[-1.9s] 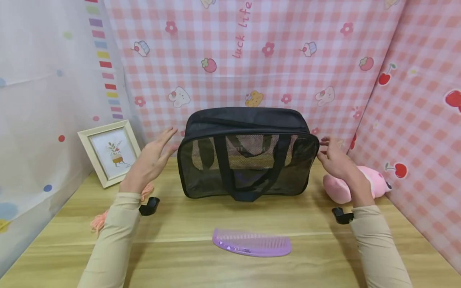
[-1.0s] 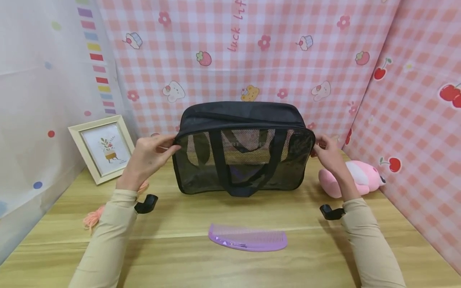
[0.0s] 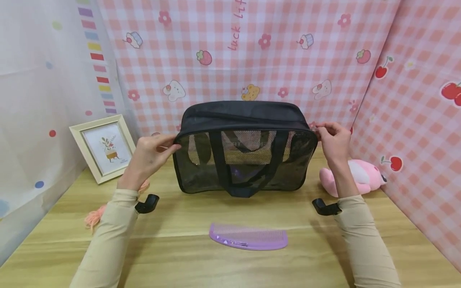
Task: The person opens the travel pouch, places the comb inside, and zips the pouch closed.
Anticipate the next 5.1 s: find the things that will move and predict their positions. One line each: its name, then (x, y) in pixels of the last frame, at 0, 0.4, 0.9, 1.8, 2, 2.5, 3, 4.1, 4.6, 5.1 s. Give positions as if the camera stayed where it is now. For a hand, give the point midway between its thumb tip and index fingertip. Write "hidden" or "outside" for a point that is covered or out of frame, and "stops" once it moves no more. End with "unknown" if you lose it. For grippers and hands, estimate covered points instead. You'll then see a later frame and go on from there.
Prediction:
right hand: (313, 127) (311, 124) (312, 122) (309, 119) (307, 118) (304, 115) (301, 112) (286, 114) (280, 110) (276, 107)

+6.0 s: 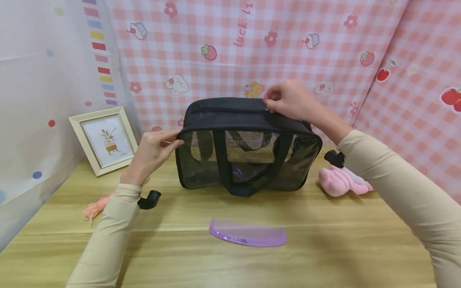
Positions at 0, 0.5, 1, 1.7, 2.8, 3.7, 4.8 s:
right hand: (262, 104) (253, 102) (244, 101) (230, 102) (212, 108) (227, 167) (258, 228)

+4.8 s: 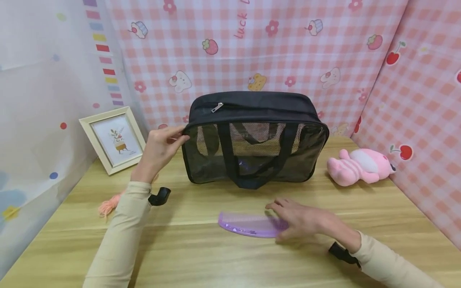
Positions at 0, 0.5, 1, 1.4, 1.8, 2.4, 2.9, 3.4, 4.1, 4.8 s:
purple plastic comb: (255, 226) (255, 225) (255, 225) (254, 224) (252, 225) (250, 228) (252, 214) (257, 199) (252, 182) (260, 131)
right hand: (266, 220) (269, 222) (270, 224) (270, 224) (268, 223) (266, 221) (269, 209) (274, 197) (270, 183) (280, 138)

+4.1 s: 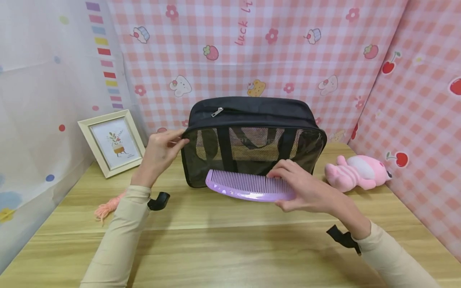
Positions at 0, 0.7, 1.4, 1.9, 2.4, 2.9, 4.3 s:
purple plastic comb: (251, 187) (260, 136) (273, 112) (273, 115) (270, 118) stops
right hand: (268, 188) (279, 143) (288, 119) (290, 120) (288, 118) (279, 118) (270, 116)

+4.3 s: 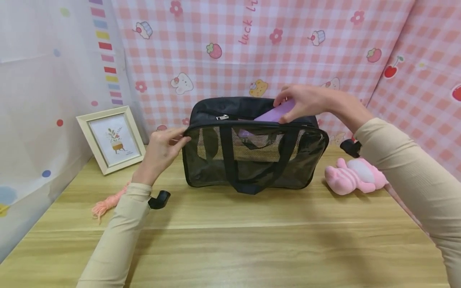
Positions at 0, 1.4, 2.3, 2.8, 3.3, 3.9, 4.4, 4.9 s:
purple plastic comb: (269, 119) (255, 168) stops
right hand: (273, 116) (256, 114) (217, 116) (218, 118) (222, 117) (218, 120) stops

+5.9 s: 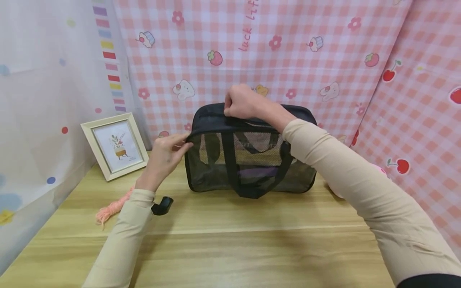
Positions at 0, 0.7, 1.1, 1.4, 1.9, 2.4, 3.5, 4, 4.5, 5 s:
right hand: (226, 114) (232, 116) (233, 118) (235, 119) (236, 120) (241, 120) (245, 121) (246, 122) stops

